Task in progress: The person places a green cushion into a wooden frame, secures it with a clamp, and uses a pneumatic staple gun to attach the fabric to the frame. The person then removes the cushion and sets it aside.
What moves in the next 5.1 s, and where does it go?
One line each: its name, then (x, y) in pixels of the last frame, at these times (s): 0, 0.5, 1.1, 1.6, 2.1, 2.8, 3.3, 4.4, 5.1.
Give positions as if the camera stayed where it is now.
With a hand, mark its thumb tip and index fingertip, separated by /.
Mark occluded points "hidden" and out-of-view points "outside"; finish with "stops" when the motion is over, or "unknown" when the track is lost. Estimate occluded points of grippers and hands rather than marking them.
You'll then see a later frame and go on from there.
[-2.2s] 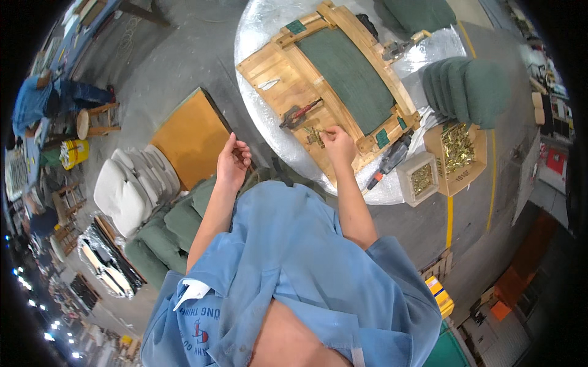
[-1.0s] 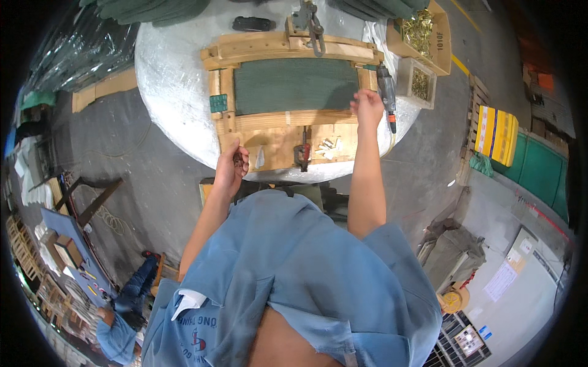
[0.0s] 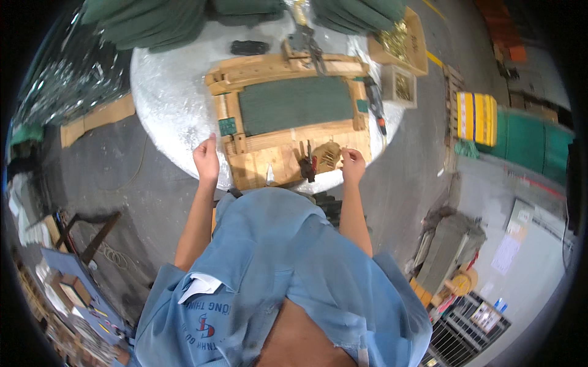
gray pneumatic screwdriver: (376, 102) (376, 102) (376, 102) (376, 102) (376, 102) (376, 102) (376, 102) (367, 97) (354, 150)
small brass bracket: hidden (251, 117) (248, 107) (241, 97) (241, 97) (241, 97) (241, 97) hidden hidden
small brass bracket: (346, 81) hidden hidden hidden (349, 86) (352, 95) (354, 97) hidden hidden
left hand: (213, 136)/(216, 152) (202, 116)/(207, 127) (202, 117)/(209, 126) (200, 118)/(207, 129) (192, 119)/(194, 131) (193, 121)/(199, 128) (192, 118)/(195, 131) (234, 177)/(242, 185) (357, 142)/(343, 146)
right hand: (343, 149)/(344, 153) (256, 106)/(253, 106) (251, 113)/(252, 107) (290, 94)/(292, 91) (350, 85)/(359, 85) (352, 100)/(359, 106) (355, 97)/(359, 97) (360, 108)/(373, 95) (357, 177)/(354, 139)

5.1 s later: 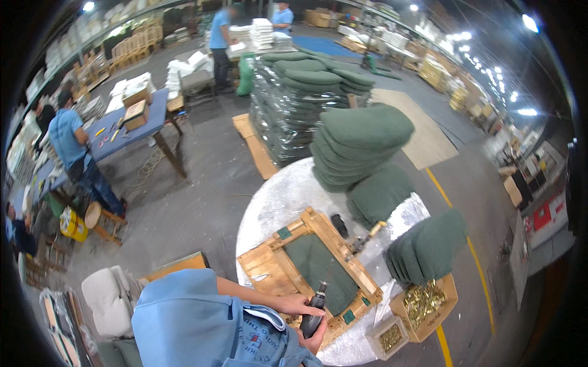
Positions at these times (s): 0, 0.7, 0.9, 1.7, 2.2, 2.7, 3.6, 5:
gray pneumatic screwdriver: (312, 317) (238, 271) (234, 267) (234, 262) (268, 265) (297, 320) (258, 298) (305, 282)
left hand: (320, 313)/(310, 314) (233, 257)/(237, 262) (228, 250)/(233, 257) (227, 240)/(221, 252) (265, 238)/(260, 257) (277, 244)/(274, 261) (262, 212)/(284, 225) (256, 236)/(258, 242)
right hand: (294, 328)/(321, 313) (208, 252)/(127, 202) (171, 240)/(99, 227) (135, 251)/(105, 231) (238, 272)/(262, 263) (295, 303)/(339, 309) (248, 289)/(302, 295) (303, 275)/(329, 268)

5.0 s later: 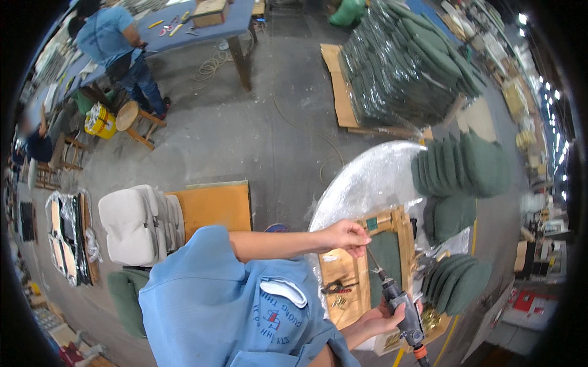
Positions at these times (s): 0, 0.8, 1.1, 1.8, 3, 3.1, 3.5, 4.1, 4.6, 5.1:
gray pneumatic screwdriver: (404, 314) (399, 324) (403, 340) (413, 347) (407, 322) (412, 321) (418, 321) outside outside outside
handful of small screws: hidden (345, 278) (378, 302) hidden hidden hidden (374, 298) (376, 312) (375, 319) (368, 318)
left hand: (368, 240)/(365, 245) (355, 260)/(362, 272) (393, 289)/(403, 301) (377, 304)/(381, 300) (371, 302)/(371, 300) (372, 302)/(383, 295) (383, 291)/(383, 291) (391, 297)/(391, 307) (391, 308)/(389, 316) (381, 317)/(382, 317)
right hand: (405, 307)/(419, 302) (405, 327)/(409, 323) (410, 341)/(414, 337) (417, 336)/(421, 340) (406, 309)/(417, 310) (409, 308)/(421, 310) (414, 311)/(423, 310) (385, 361)/(396, 362) (381, 362)/(390, 366) outside

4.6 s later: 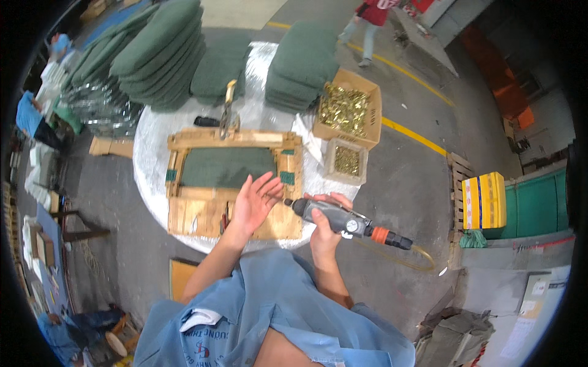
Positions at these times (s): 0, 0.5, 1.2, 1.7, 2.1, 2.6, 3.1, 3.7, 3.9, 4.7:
gray pneumatic screwdriver: (338, 219) (344, 219) (347, 208) (339, 195) (335, 181) (316, 151) (308, 151) (311, 151) (309, 148) (324, 172)
handful of small screws: (265, 196) (258, 206) hidden hidden hidden hidden hidden hidden hidden (224, 205)
left hand: (250, 176)/(271, 175) (261, 189)/(267, 186) (262, 188)/(264, 188) (262, 185)/(265, 185) (250, 180)/(253, 175) (224, 168)/(232, 175) (225, 168)/(234, 176) (226, 168)/(234, 175) (226, 169)/(235, 176) (201, 194)/(225, 184)
right hand: (313, 210)/(334, 194) (324, 210)/(344, 195) (337, 199)/(347, 187) (342, 185)/(340, 179) (333, 173)/(334, 166) (292, 150)/(308, 135) (286, 152)/(298, 136) (290, 151)/(303, 136) (290, 150)/(300, 134) (316, 165)/(318, 153)

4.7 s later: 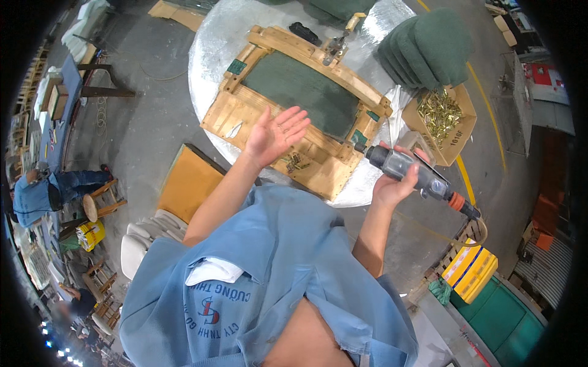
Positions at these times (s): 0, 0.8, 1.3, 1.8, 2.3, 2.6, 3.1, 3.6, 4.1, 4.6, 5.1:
gray pneumatic screwdriver: (413, 173) (404, 186) (408, 181) (413, 167) (403, 138) (372, 47) (297, 15) (294, 18) (295, 20) (296, 22) (284, 17)
handful of small screws: (284, 130) (290, 146) (291, 147) hidden hidden hidden hidden hidden hidden hidden hidden
left hand: (266, 106)/(298, 109) (294, 126)/(310, 131) (298, 133)/(303, 133) (303, 142)/(306, 142) (282, 119)/(281, 119) (254, 64)/(253, 61) (265, 71)/(269, 60) stops
right hand: (413, 164)/(418, 150) (409, 179)/(414, 158) (412, 173)/(415, 154) (413, 154)/(412, 141) (400, 128)/(405, 116) (341, 43)/(369, 17) (274, 23)/(285, 3) (272, 25)/(284, 8) (276, 25)/(283, 9) (276, 26)/(285, 9) (262, 28)/(271, 11)

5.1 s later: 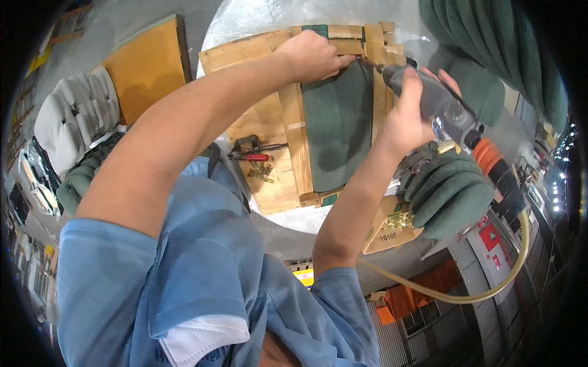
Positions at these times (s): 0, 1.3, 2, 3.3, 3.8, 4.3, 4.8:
gray pneumatic screwdriver: (439, 105) (352, 279) (311, 301) (314, 293) (320, 286) (324, 275) (318, 267)
left hand: (335, 68)/(352, 57) (327, 60)/(323, 95) (286, 175)/(295, 188) (255, 218)/(257, 210) (259, 217)/(261, 210) (278, 192)/(280, 189) (272, 180)/(265, 178)
right hand: (409, 68)/(441, 75) (361, 280)/(379, 265) (318, 300)/(338, 288) (322, 298)/(336, 280) (332, 294)/(339, 272) (337, 289)/(346, 269) (329, 274)/(338, 256)

